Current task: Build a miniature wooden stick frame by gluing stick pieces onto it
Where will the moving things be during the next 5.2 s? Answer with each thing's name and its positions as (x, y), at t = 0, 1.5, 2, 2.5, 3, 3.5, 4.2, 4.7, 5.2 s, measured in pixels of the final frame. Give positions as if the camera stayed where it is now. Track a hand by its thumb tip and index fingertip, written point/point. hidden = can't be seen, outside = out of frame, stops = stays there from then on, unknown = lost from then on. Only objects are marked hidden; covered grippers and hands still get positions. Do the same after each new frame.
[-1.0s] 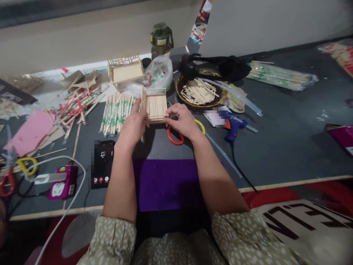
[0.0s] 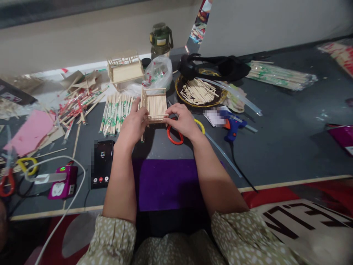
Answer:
left hand: (145, 122)/(149, 117) (147, 127)/(139, 96) (151, 129)/(138, 100) (144, 128)/(137, 107) (146, 127)/(139, 113) (148, 123)/(140, 114) (131, 112)/(137, 112) (130, 113)/(139, 113) (132, 113)/(141, 113)
right hand: (163, 120)/(165, 119) (167, 123)/(167, 113) (169, 121)/(169, 107) (234, 121)/(215, 129) (175, 112)/(174, 109) (170, 125)/(168, 114) (162, 120)/(157, 118) (140, 116)/(138, 120) (144, 116)/(142, 119)

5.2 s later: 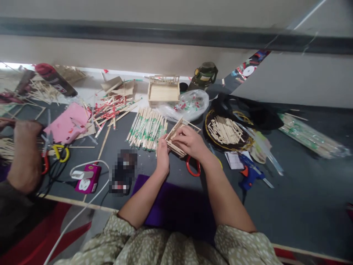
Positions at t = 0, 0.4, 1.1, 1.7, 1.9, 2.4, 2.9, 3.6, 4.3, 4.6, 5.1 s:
right hand: (173, 141)/(170, 142) (172, 141)/(168, 143) (177, 139)/(175, 140) (182, 161)/(181, 159) (187, 161)/(185, 160) (183, 158)/(181, 157) (174, 156)/(171, 156) (175, 156)/(172, 155) (176, 158)/(176, 155) (177, 159)/(177, 155) (176, 162)/(175, 159)

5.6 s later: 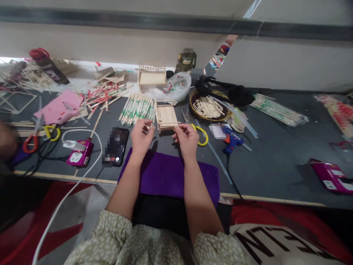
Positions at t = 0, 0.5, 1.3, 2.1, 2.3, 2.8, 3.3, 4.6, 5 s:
short wooden stick piece: (176, 128) (187, 115) (185, 119) (188, 120) (184, 122) (181, 125) (180, 126) (165, 126) hidden
left hand: (154, 127)/(154, 123) (165, 125)/(175, 106) (163, 124)/(173, 109) (163, 125)/(173, 111) (162, 124)/(173, 112) (162, 124)/(172, 117) (163, 124)/(171, 115) (163, 130)/(164, 128) (166, 129)/(162, 110)
right hand: (174, 126)/(176, 128) (187, 114)/(188, 117) (184, 117)/(184, 121) (186, 120)/(187, 121) (183, 123)/(184, 124) (182, 127)/(181, 127) (179, 128)/(178, 127) (166, 130)/(165, 125) (167, 127)/(166, 124)

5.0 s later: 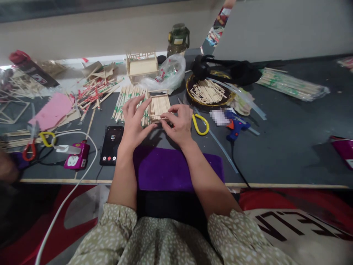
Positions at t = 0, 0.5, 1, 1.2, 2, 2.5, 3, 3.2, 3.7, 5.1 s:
left hand: (159, 123)/(152, 102) (153, 119)/(161, 95) (152, 118)/(161, 97) (154, 117)/(161, 98) (151, 118)/(161, 100) (151, 118)/(162, 99) (150, 118)/(162, 100) (151, 118)/(162, 101) (151, 118)/(162, 101) (152, 118)/(162, 104)
right hand: (161, 120)/(160, 117) (158, 120)/(156, 119) (165, 119)/(160, 113) (169, 117)/(166, 108) (162, 117)/(164, 95) (162, 116)/(163, 94) (162, 116)/(163, 95) (162, 115)/(163, 95) stops

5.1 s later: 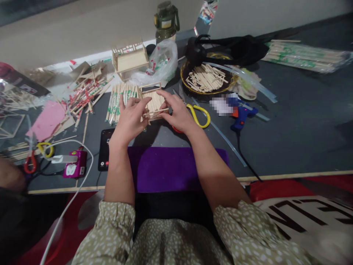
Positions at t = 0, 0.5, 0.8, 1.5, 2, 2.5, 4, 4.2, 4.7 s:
left hand: (145, 117)/(153, 100) (145, 118)/(154, 100) (146, 117)/(153, 99) (157, 129)/(157, 131) (162, 133)/(163, 133) (143, 122)/(147, 119) (144, 90)/(144, 92) (142, 91)/(143, 90) (142, 89)/(143, 89)
right hand: (158, 113)/(153, 92) (157, 113)/(152, 93) (157, 112)/(153, 93) (161, 114)/(153, 92) (161, 114)/(152, 92) (160, 114)/(151, 92) (164, 116)/(155, 102) stops

